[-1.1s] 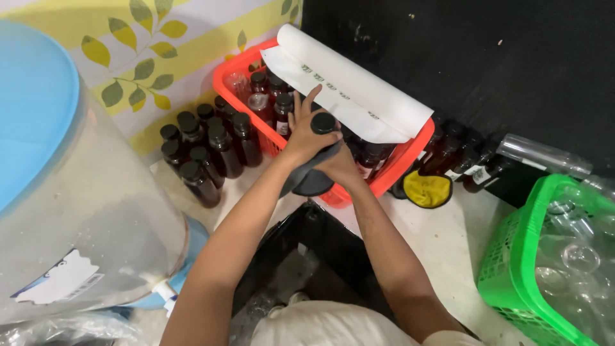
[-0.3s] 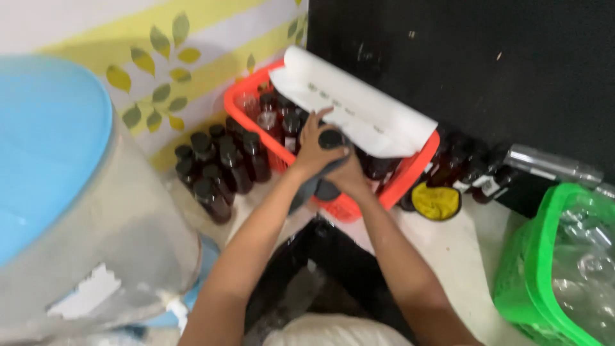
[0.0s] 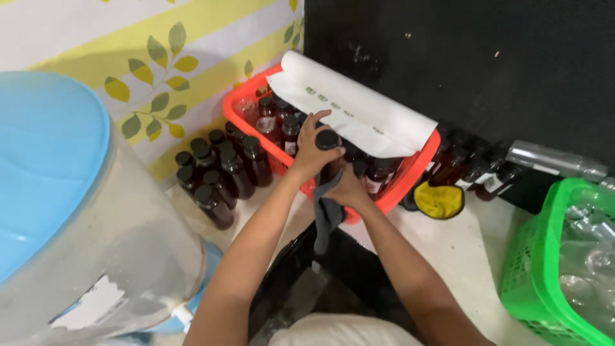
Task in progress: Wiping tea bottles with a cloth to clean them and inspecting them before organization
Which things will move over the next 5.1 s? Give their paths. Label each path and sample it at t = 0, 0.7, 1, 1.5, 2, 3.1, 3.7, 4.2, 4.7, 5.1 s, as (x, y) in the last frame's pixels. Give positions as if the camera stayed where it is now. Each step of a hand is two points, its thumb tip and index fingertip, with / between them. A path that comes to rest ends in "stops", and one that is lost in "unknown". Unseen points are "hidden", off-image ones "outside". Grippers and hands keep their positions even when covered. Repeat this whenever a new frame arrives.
dark grey cloth: (327, 207) (317, 195) (319, 194) (319, 195) (323, 190) (319, 196) (320, 200) (312, 188) (319, 200) (316, 190)
left hand: (346, 154)/(337, 144) (346, 151)/(338, 142) (347, 151)/(340, 142) (348, 154)/(340, 144) (348, 154)/(337, 144) (346, 158)/(345, 136) (347, 160)/(340, 130) (344, 159)/(329, 131) (345, 160)/(340, 140) (346, 158)/(337, 138)
right hand: (313, 191)/(332, 159) (310, 182)/(319, 158) (309, 183)/(331, 153) (318, 189)/(322, 162) (317, 178)/(344, 135) (310, 179)/(335, 135) (312, 192)/(317, 168) (310, 175)/(331, 130) (319, 190)/(327, 170) (318, 179)/(340, 132)

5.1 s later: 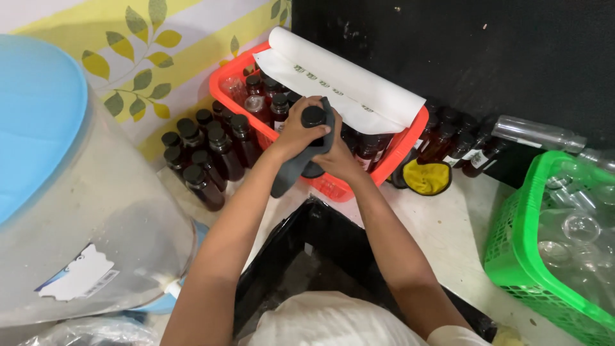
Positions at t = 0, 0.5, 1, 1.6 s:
dark grey cloth: (302, 163) (323, 174) (310, 173) (300, 168)
left hand: (331, 131)/(322, 111) (332, 130)/(323, 109) (332, 129)/(322, 110) (327, 131)/(325, 97)
right hand: (303, 152)/(325, 104) (312, 146)/(337, 105) (320, 130)/(334, 104) (293, 146)/(312, 108)

